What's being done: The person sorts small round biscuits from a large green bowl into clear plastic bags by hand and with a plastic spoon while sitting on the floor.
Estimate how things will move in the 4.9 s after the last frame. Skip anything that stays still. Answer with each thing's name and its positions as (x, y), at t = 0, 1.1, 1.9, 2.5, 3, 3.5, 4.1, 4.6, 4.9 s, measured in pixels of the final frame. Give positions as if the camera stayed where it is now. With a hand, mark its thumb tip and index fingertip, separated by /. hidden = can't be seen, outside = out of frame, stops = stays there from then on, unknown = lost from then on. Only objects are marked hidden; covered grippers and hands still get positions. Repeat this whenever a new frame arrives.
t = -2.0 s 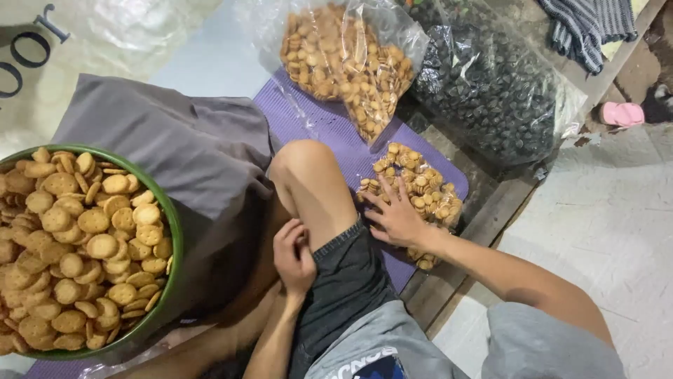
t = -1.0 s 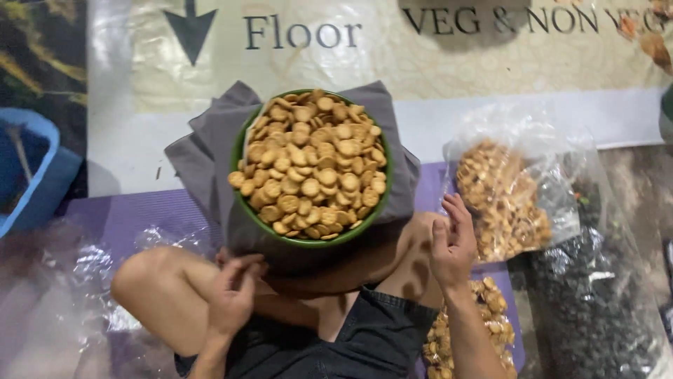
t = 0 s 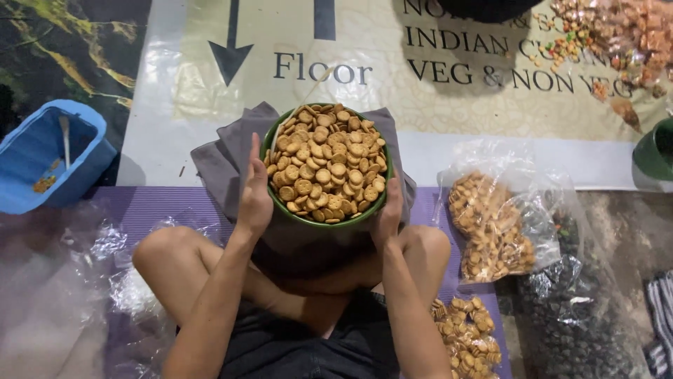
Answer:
large green bowl of biscuits: (327, 165) (310, 158) stops
small clear plastic bag: hidden hidden hidden hidden (89, 236) (103, 237) (79, 228) (154, 239) (289, 253)
left hand: (253, 158)/(254, 131) (182, 277)/(165, 269) (115, 279)/(104, 285) (82, 277)/(58, 287) (109, 240)/(92, 235) (103, 247)/(93, 234) (79, 235)/(81, 237) (159, 242)/(142, 227) (274, 268)/(274, 251)
right hand: (395, 177)/(388, 156) (314, 246)/(313, 238) (311, 248)/(312, 239) (309, 247)/(311, 237) (307, 252)/(310, 239) (305, 251)/(306, 239) (306, 253)/(309, 240) (302, 252)/(298, 242) (318, 250)/(313, 233)

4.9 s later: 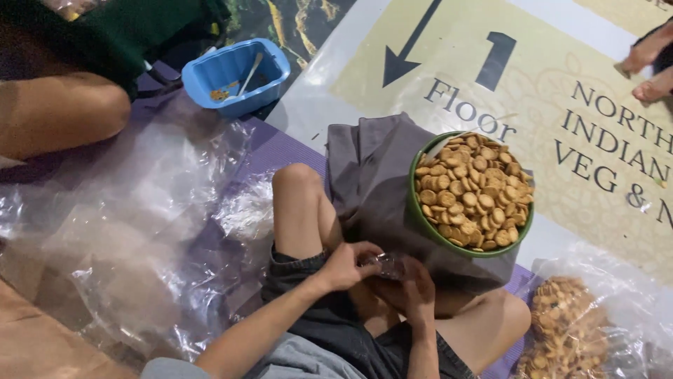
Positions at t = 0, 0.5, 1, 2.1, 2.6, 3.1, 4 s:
small clear plastic bag: (387, 265) (390, 274) (384, 276) (411, 200) (423, 162) (428, 157) (439, 165)
white plastic spoon: (442, 144) (442, 144) (442, 144) (442, 144) (444, 143) (447, 140) (558, 200)
left hand: (375, 270)/(380, 256) (382, 276)/(386, 272) (377, 272)/(384, 267) (412, 214)/(417, 182) (422, 171)/(422, 140) (425, 167)/(422, 139) (436, 176)/(432, 140)
right hand: (407, 278)/(408, 261) (395, 273)/(397, 271) (389, 280)/(389, 271) (569, 238)/(561, 236) (490, 137)/(472, 128) (513, 126)/(484, 124) (631, 220)/(633, 230)

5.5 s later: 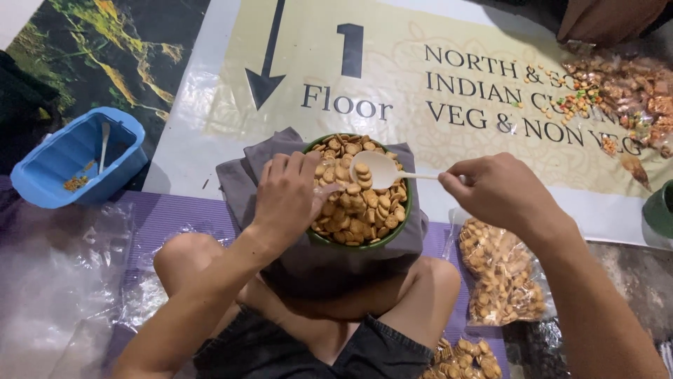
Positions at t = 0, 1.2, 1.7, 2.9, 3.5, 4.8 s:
small clear plastic bag: (331, 177) (367, 184) (355, 197) (343, 205) (300, 196) (319, 200)
white plastic spoon: (389, 173) (385, 129) (397, 119) (328, 159) (432, 214) (403, 203)
left hand: (336, 187)/(316, 153) (367, 189)/(361, 159) (373, 229)/(350, 167) (314, 236)/(345, 224) (282, 212)/(306, 204) (309, 214)/(329, 211)
right hand: (445, 179)/(446, 185) (393, 179)/(387, 187) (397, 184)/(391, 197) (372, 194)/(363, 203) (478, 233)/(489, 247) (445, 227)/(451, 235)

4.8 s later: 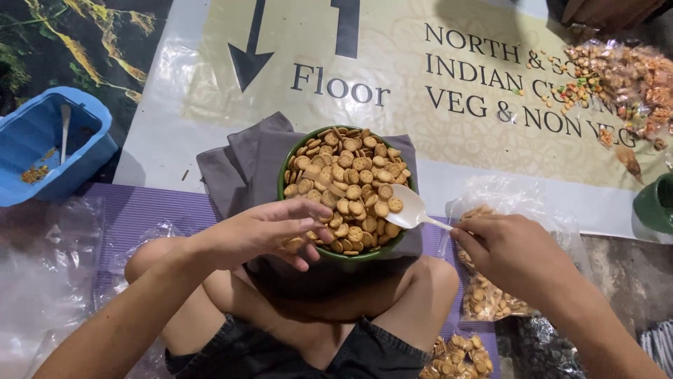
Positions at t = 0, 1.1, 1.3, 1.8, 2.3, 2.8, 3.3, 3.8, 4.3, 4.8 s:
small clear plastic bag: (321, 206) (353, 219) (356, 219) (335, 208) (304, 195) (308, 195) (313, 198) (340, 215) (356, 226) (380, 240)
white plastic spoon: (413, 212) (411, 194) (399, 198) (429, 193) (385, 258) (385, 230) (386, 218) (404, 198) (396, 190) (390, 180)
left hand: (310, 224)/(331, 217) (357, 246)/(372, 225) (361, 242)/(378, 221) (344, 224)/(359, 206) (310, 216)/(328, 198) (315, 212)/(325, 196) (322, 218)/(331, 202) (346, 237)/(362, 220) (361, 248)/(381, 225) (374, 278)/(399, 245)
right hand: (456, 235)/(460, 243) (465, 223)/(464, 224) (455, 228)/(459, 223) (486, 224)/(484, 223) (441, 271)/(447, 283) (433, 250)/(435, 257) (429, 240)/(436, 242) (466, 233)/(465, 227) (468, 224)/(474, 217) (406, 241)/(404, 241)

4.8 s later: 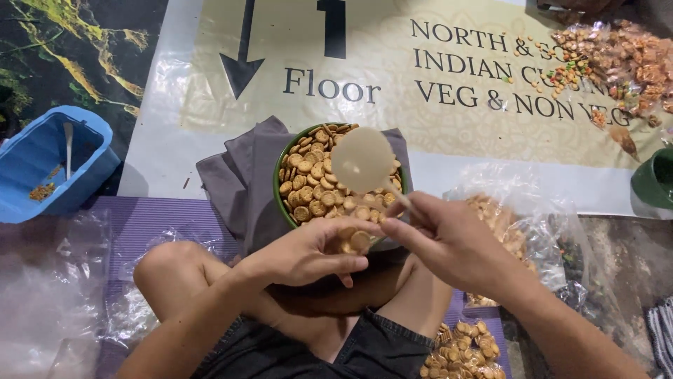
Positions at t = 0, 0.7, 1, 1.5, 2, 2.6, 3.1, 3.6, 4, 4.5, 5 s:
small clear plastic bag: (364, 228) (346, 199) (336, 197) (301, 177) (298, 176) (300, 176) (311, 188) (284, 178) (281, 180) (294, 181) (301, 183)
white plastic spoon: (370, 171) (391, 138) (377, 134) (391, 160) (367, 159) (381, 165) (364, 158) (392, 152) (411, 159) (393, 169) (387, 179)
left hand: (360, 265)/(383, 233) (334, 219)/(333, 207) (310, 194)/(319, 179) (289, 185)/(288, 164) (285, 181)/(282, 161) (287, 181)/(286, 161) (304, 197)/(303, 169) (290, 191)/(270, 163) (282, 185)/(268, 167) (293, 191)/(281, 164) (298, 193)/(288, 165)
right hand: (388, 227)/(388, 229) (392, 200)/(386, 210) (394, 185)/(378, 187) (419, 175)/(417, 175) (395, 175)/(398, 174) (415, 180)/(404, 184) (400, 178)/(393, 175) (424, 164)/(434, 170) (440, 174)/(451, 184) (424, 183)/(422, 186) (419, 189)/(415, 196)

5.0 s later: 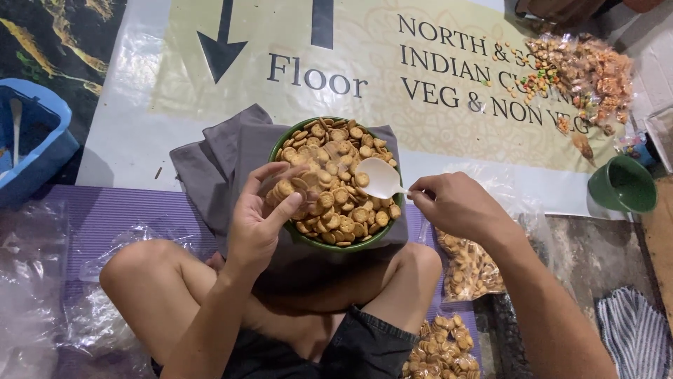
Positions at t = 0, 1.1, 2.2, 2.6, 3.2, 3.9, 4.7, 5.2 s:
small clear plastic bag: (298, 184) (309, 189) (300, 176) (298, 174) (300, 174) (298, 175) (308, 186) (327, 209)
white plastic spoon: (385, 182) (385, 160) (411, 175) (443, 207) (439, 205) (417, 223) (413, 219) (415, 184)
left hand: (295, 195)/(283, 164) (309, 205)/(292, 167) (290, 200)/(284, 168) (287, 199)/(279, 165) (290, 201)/(281, 163) (289, 199)/(281, 163) (304, 208)/(298, 169) (332, 226)/(324, 188)
right hand: (418, 194)/(412, 200) (432, 178)/(421, 184) (445, 189)/(451, 201) (487, 218)/(482, 225) (476, 217)/(474, 223) (454, 232)/(449, 240) (450, 232)/(445, 236) (459, 197)/(461, 199)

